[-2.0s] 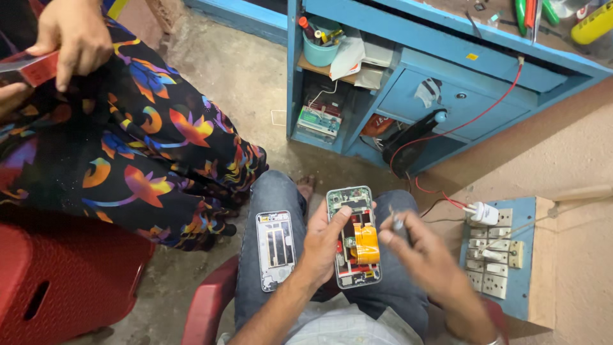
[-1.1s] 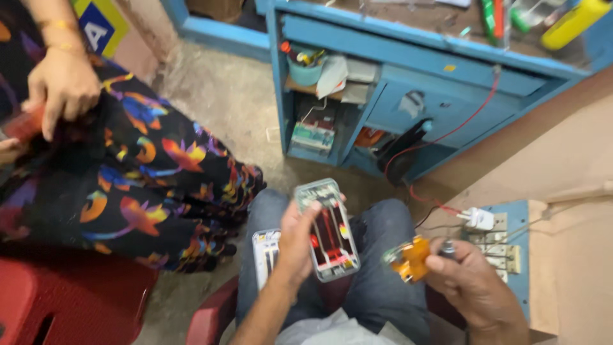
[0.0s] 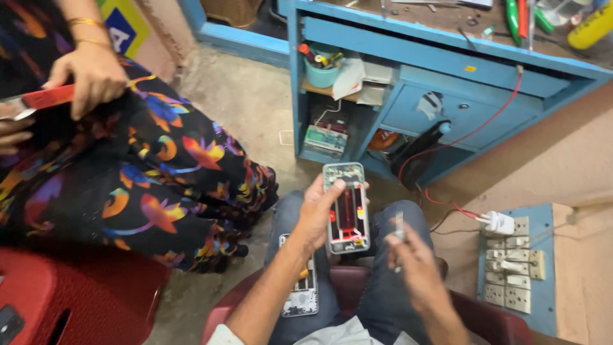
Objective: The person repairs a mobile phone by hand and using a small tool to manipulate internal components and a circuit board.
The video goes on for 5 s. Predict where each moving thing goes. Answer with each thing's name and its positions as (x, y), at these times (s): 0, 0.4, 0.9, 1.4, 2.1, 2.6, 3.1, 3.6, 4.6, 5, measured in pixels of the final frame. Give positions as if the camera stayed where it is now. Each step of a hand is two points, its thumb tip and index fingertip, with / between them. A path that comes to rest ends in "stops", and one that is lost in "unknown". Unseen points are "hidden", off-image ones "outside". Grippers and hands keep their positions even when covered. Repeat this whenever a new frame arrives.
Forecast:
opened phone with green circuit board: (347, 208) (402, 243) (406, 276) (411, 283) (400, 276) (398, 274) (397, 275) (396, 278) stops
small silver screwdriver: (398, 235) (448, 239) (449, 252) (466, 250) (441, 252) (437, 248) (436, 246) (419, 242) (416, 241) (412, 243)
left hand: (342, 184)/(350, 175) (409, 224)/(413, 213) (398, 261)/(389, 223) (399, 264)/(388, 223) (400, 252)/(397, 222) (397, 252)/(395, 224) (398, 253)/(397, 226) (395, 256)/(393, 230) stops
right hand: (392, 239)/(390, 222) (446, 245)/(452, 233) (447, 251)/(448, 242) (462, 255)/(465, 243) (436, 254)/(440, 243) (428, 248)/(433, 238) (425, 247)/(430, 235) (417, 249)/(416, 240) (410, 247)/(413, 231) (412, 248)/(410, 239)

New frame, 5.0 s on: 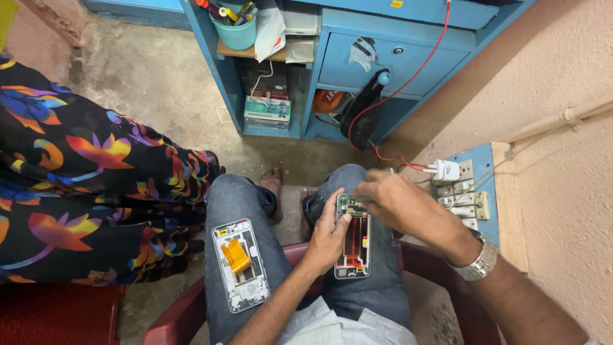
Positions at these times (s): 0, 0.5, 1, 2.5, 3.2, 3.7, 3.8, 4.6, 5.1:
small silver screwdriver: (362, 199) (365, 197) (368, 198) (370, 197) (361, 199) (363, 198) (360, 198) (386, 193) outside
right hand: (363, 204)/(360, 196) (362, 206)/(362, 187) (370, 207)/(362, 195) (365, 203)/(366, 190) (360, 201)/(365, 195) (360, 205)/(362, 184) (361, 204)/(363, 188) (385, 201)/(382, 187) outside

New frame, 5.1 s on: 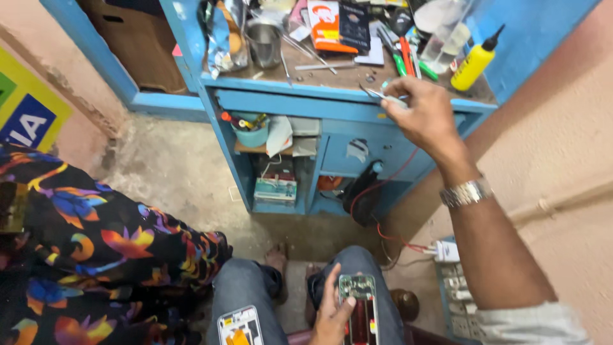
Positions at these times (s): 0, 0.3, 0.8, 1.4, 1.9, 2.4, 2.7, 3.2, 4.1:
small silver screwdriver: (388, 98) (390, 140) (395, 210) (399, 292) (400, 299) (396, 299) (396, 299) (390, 299) (374, 295)
right hand: (383, 101)/(384, 89) (348, 89)/(340, 78) (353, 88)/(347, 78) (391, 295)/(394, 281) (392, 301)/(393, 289) (388, 302)/(391, 293) (386, 302)/(389, 293) (382, 299)/(387, 295) (377, 295)/(386, 291)

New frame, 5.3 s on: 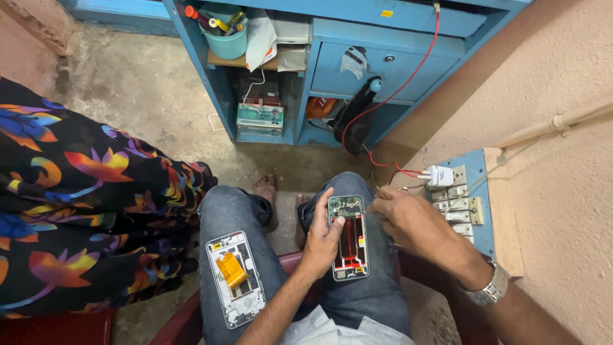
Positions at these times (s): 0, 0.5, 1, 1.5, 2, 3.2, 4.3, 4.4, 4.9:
small silver screwdriver: (376, 213) (379, 215) (379, 214) (373, 213) (371, 212) (358, 213) (349, 219) (350, 218) (369, 204)
right hand: (385, 222)/(373, 210) (381, 224)/(372, 208) (381, 223)/(374, 207) (372, 218)/(376, 211) (377, 220)/(374, 205) (353, 220)/(352, 203) (348, 224)/(345, 210) (347, 222)/(349, 211) (346, 213)/(358, 200)

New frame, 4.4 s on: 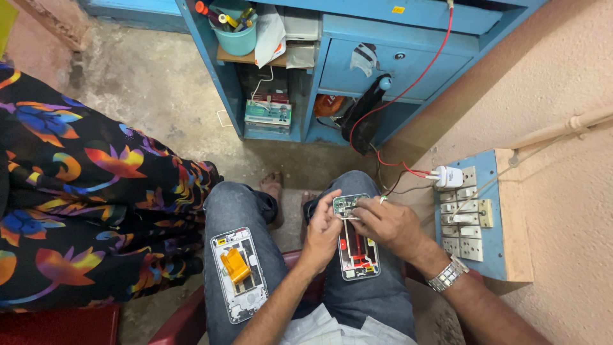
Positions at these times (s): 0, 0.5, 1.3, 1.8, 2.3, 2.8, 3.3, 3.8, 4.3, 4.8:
opened phone with green circuit board: (357, 239) (357, 241) (363, 247) (356, 241) (353, 243) (353, 248) (349, 251) (350, 247) (352, 251) (346, 229)
small silver screwdriver: (357, 218) (377, 204) (385, 200) (386, 204) (402, 204) (387, 205) (384, 204) (398, 205) (403, 203) (405, 33)
left hand: (341, 215)/(340, 192) (342, 221)/(339, 194) (354, 229)/(342, 189) (348, 212)/(339, 185) (347, 213)/(335, 184) (348, 218)/(334, 186) (346, 224)/(356, 212) (346, 220)/(331, 184) (346, 221)/(328, 187) (339, 205)/(321, 175)
right hand: (354, 222)/(357, 210) (353, 212)/(366, 200) (359, 210)/(366, 199) (376, 198)/(369, 196) (395, 210)/(387, 194) (370, 212)/(369, 198) (367, 213)/(368, 203) (397, 215)/(393, 190) (400, 208)/(396, 195) (409, 42)/(410, 35)

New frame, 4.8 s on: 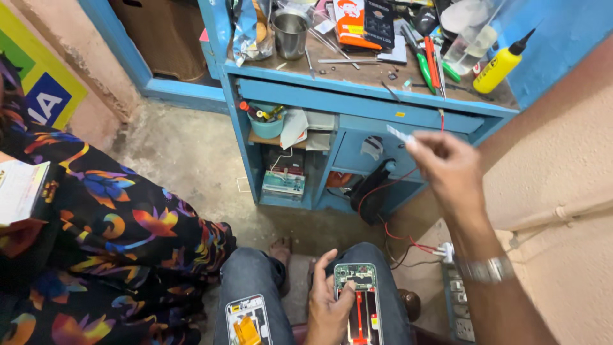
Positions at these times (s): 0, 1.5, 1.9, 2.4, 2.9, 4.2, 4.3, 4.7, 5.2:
opened phone with green circuit board: (358, 310) (352, 330) (351, 333) (351, 336) (351, 337) (351, 338) stops
small silver screwdriver: (408, 140) (383, 301) (372, 295) (373, 296) (371, 301) (377, 304) (379, 305) (383, 304) (383, 308)
left hand: (352, 284)/(334, 252) (345, 298)/(330, 270) (346, 300)/(334, 275) (347, 303)/(332, 271) (346, 305)/(333, 274) stops
right hand: (412, 147)/(413, 141) (387, 309)/(381, 297) (382, 296)/(375, 293) (377, 298)/(375, 285) (370, 302)/(369, 289) (371, 310)/(371, 294) (373, 310)/(370, 293) (379, 311)/(375, 293) (372, 311)/(369, 294)

